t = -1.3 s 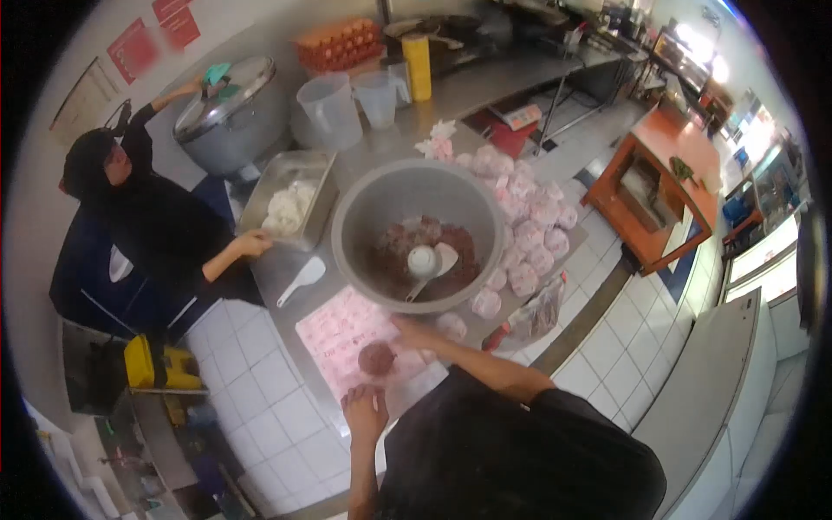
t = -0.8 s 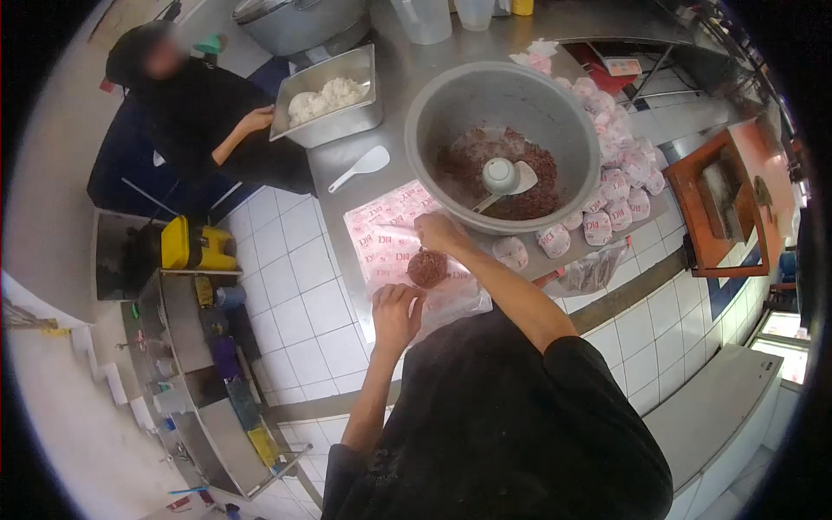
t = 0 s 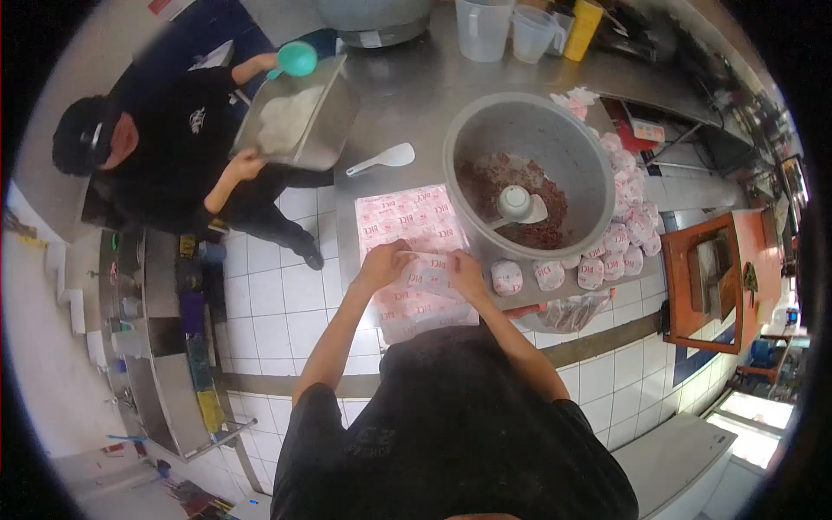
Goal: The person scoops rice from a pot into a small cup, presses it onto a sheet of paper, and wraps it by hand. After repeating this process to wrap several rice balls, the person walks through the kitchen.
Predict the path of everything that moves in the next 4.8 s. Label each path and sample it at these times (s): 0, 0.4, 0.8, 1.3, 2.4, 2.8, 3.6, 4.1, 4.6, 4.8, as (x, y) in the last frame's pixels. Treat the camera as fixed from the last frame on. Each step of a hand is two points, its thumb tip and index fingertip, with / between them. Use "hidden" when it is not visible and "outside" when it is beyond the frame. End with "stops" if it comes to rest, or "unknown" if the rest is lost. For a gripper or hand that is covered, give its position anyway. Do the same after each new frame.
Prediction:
red rice ball: (428, 273) (419, 276) (421, 270) (422, 274) (496, 238) (674, 213) hidden hidden hidden hidden
pink printed wrapping paper sheet: (426, 274) (417, 278) (420, 270) (421, 274) (502, 237) (679, 213) hidden hidden hidden hidden
left hand: (408, 255)/(407, 248) (400, 284)/(401, 272) (398, 269)/(400, 261) (405, 267)/(404, 261) (486, 251)/(467, 227) (637, 295)/(629, 259) (507, 409)/(501, 407) (619, 361)/(613, 357) (732, 384)/(728, 382) (759, 378)/(757, 373)
right hand: (447, 257)/(447, 254) (442, 293)/(445, 277) (445, 278)/(449, 269) (441, 268)/(440, 259) (500, 232)/(505, 213) (667, 208)/(671, 202) (664, 303)/(661, 297) (667, 435)/(664, 434) (716, 450)/(714, 452) (731, 449)/(729, 453)

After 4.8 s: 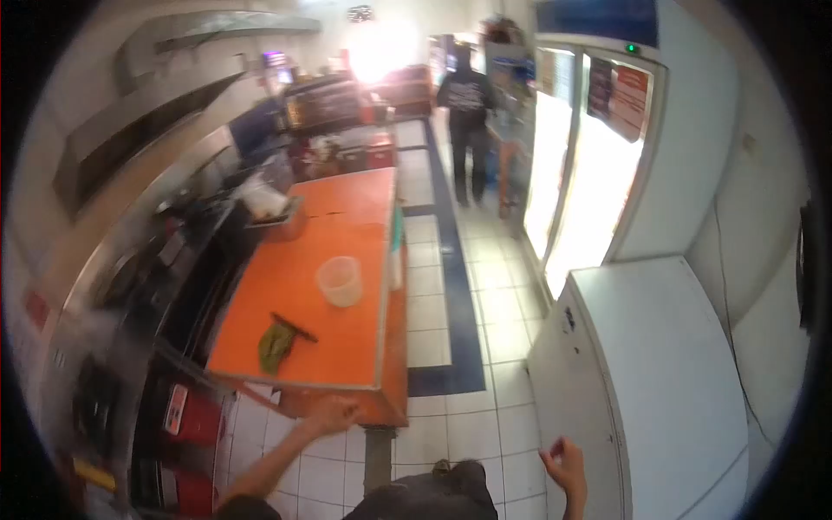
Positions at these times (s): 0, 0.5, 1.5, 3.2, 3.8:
left hand: (368, 409)/(364, 407) (501, 209)/(502, 207) (445, 118)/(440, 120) (412, 120)/(411, 122) (411, 127)/(410, 130)
right hand: (543, 448)/(553, 447) (506, 197)/(507, 186) (500, 121)/(505, 123) (442, 125)/(443, 130) (447, 119)/(448, 121)

